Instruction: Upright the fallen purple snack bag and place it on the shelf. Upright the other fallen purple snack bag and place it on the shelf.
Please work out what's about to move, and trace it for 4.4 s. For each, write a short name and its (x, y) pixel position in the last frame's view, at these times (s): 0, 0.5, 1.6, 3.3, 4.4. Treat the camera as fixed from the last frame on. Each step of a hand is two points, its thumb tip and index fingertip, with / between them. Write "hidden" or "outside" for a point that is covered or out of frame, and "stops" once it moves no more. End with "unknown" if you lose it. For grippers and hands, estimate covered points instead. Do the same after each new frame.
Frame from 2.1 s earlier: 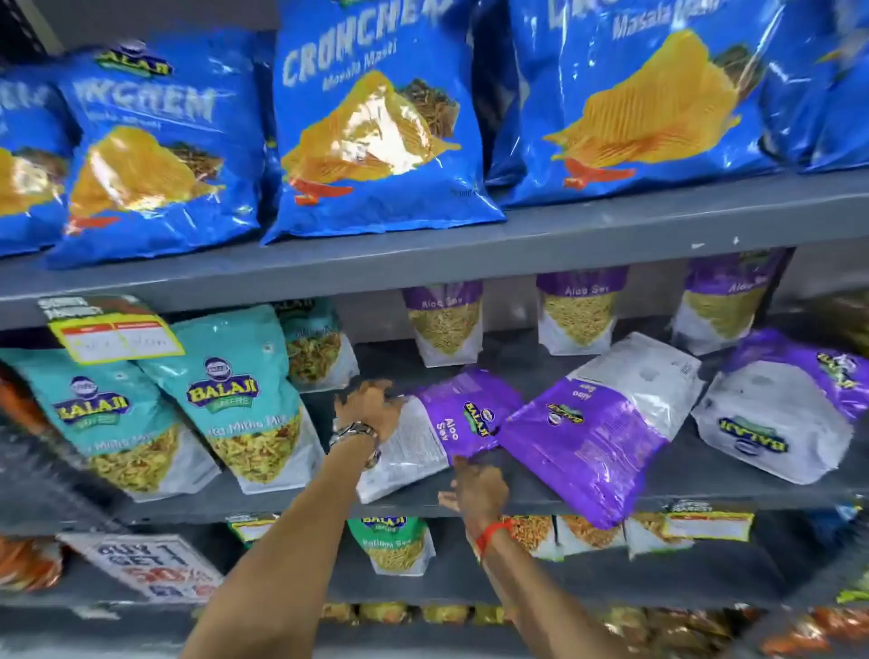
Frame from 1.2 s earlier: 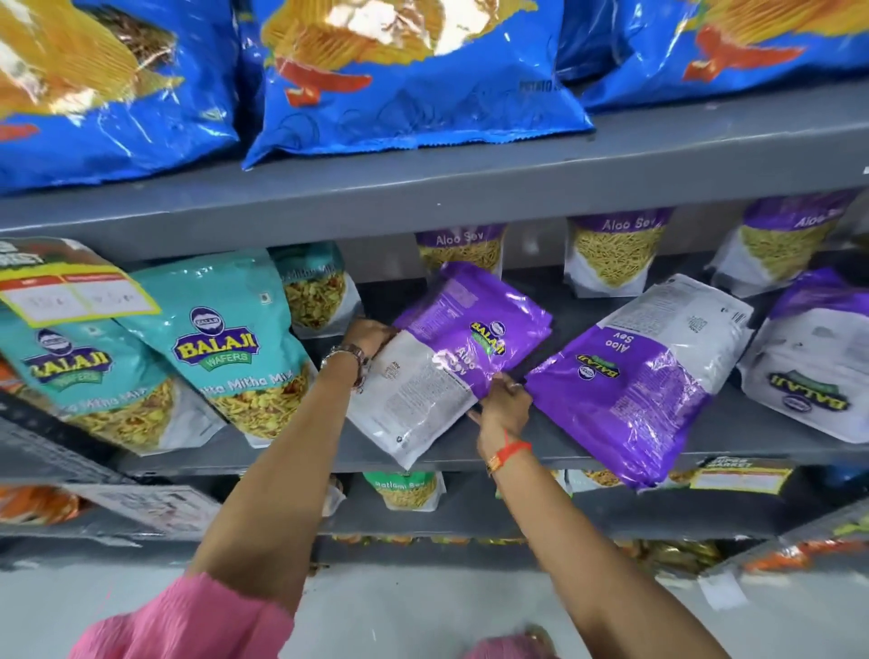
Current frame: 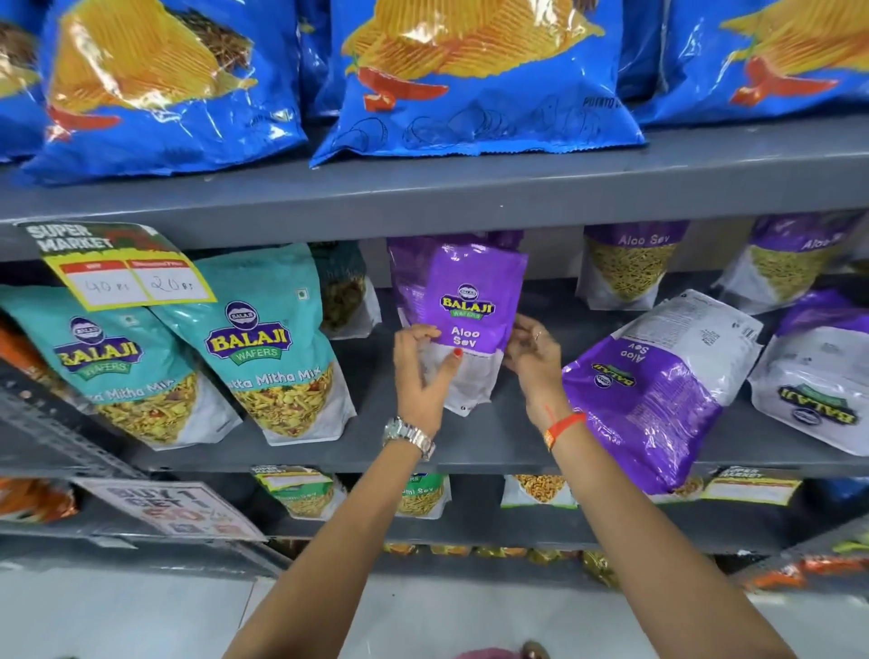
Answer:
purple Aloo Sev snack bag: (459, 319) (425, 323) (432, 319) (423, 340) (423, 340)
purple Aloo Sev snack bag: (659, 387) (659, 387) (659, 387) (647, 388) (638, 308)
left hand: (459, 351)/(441, 335) (386, 341)/(377, 340) (385, 322)/(398, 328) (700, 425)/(699, 430) (564, 304)/(558, 304)
right hand: (503, 338)/(505, 318) (489, 313)/(490, 307) (496, 301)/(476, 302) (617, 336)/(602, 338) (699, 299)/(704, 296)

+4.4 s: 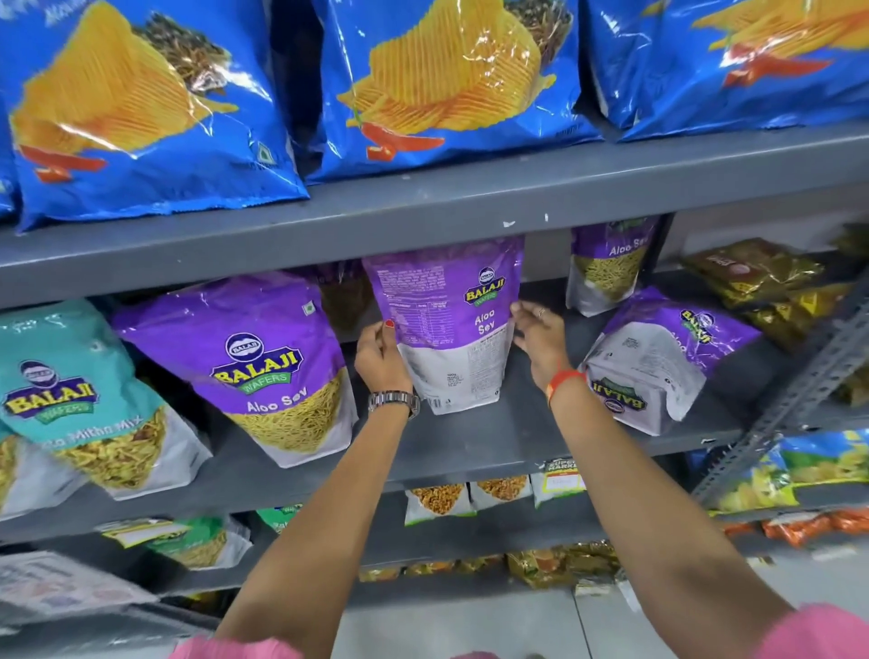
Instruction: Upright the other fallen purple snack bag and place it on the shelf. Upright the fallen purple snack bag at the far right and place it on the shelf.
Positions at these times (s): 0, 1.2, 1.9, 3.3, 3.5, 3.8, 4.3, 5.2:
purple Aloo Sev snack bag: (451, 323) (425, 330) (432, 325) (411, 346) stops
purple Aloo Sev snack bag: (661, 357) (661, 357) (661, 357) (632, 362) (621, 367) (619, 372) (593, 315) (577, 313)
left hand: (383, 326)/(384, 326) (383, 359)/(370, 350) (378, 356)/(370, 351) (631, 315)/(613, 315) (620, 331)/(628, 333) (625, 316)/(619, 331) (559, 302)/(567, 297) (608, 329)/(591, 329)
right hand: (511, 309)/(510, 306) (483, 314)/(485, 312) (491, 316)/(486, 315) (719, 358)/(716, 352) (707, 368)/(699, 367) (704, 354)/(690, 358) (674, 311)/(688, 299) (659, 310)/(660, 303)

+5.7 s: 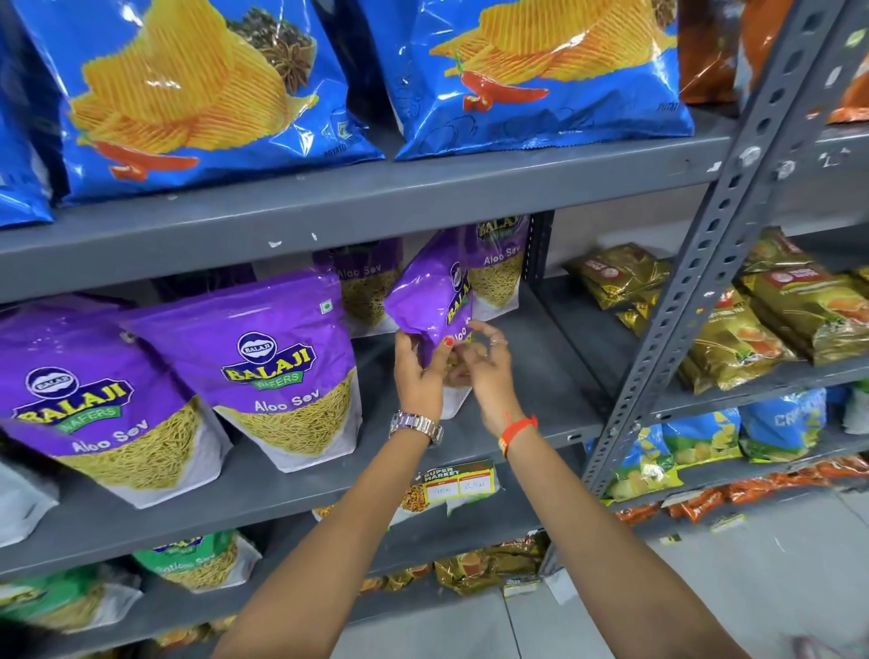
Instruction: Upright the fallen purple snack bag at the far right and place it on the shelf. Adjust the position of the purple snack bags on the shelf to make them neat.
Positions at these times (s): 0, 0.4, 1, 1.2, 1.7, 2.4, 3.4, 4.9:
purple Aloo Sev snack bag: (437, 319) (445, 312) (448, 318) (448, 317) (448, 315) (448, 316) (445, 328) (531, 325)
left hand: (453, 340)/(429, 319) (412, 327)/(411, 315) (407, 318)/(398, 312) (391, 325)/(399, 315) (390, 316)/(392, 307) (361, 326)/(374, 334) (416, 352)/(403, 359) (243, 403)/(221, 401)
right hand: (461, 348)/(468, 325) (491, 297)/(484, 287) (503, 298)/(499, 296) (499, 298)/(493, 294) (504, 299)/(495, 294) (490, 314)/(480, 313) (489, 355)/(499, 352) (319, 390)/(352, 376)

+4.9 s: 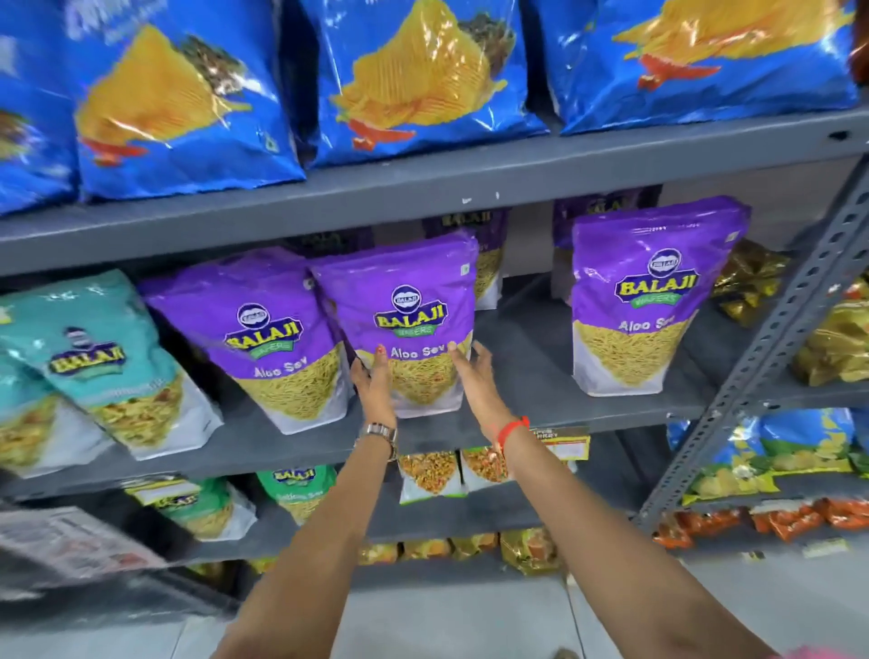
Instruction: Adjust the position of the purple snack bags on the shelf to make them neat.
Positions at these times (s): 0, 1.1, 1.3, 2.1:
purple Aloo Sev snack bag: (407, 323) (464, 321) stops
left hand: (382, 351)/(359, 350) (353, 400)/(321, 397) (264, 414)/(233, 419) (238, 354)/(219, 359)
right hand: (445, 345)/(466, 339) (446, 404)/(454, 401) (374, 401)/(386, 394) (284, 343)/(320, 330)

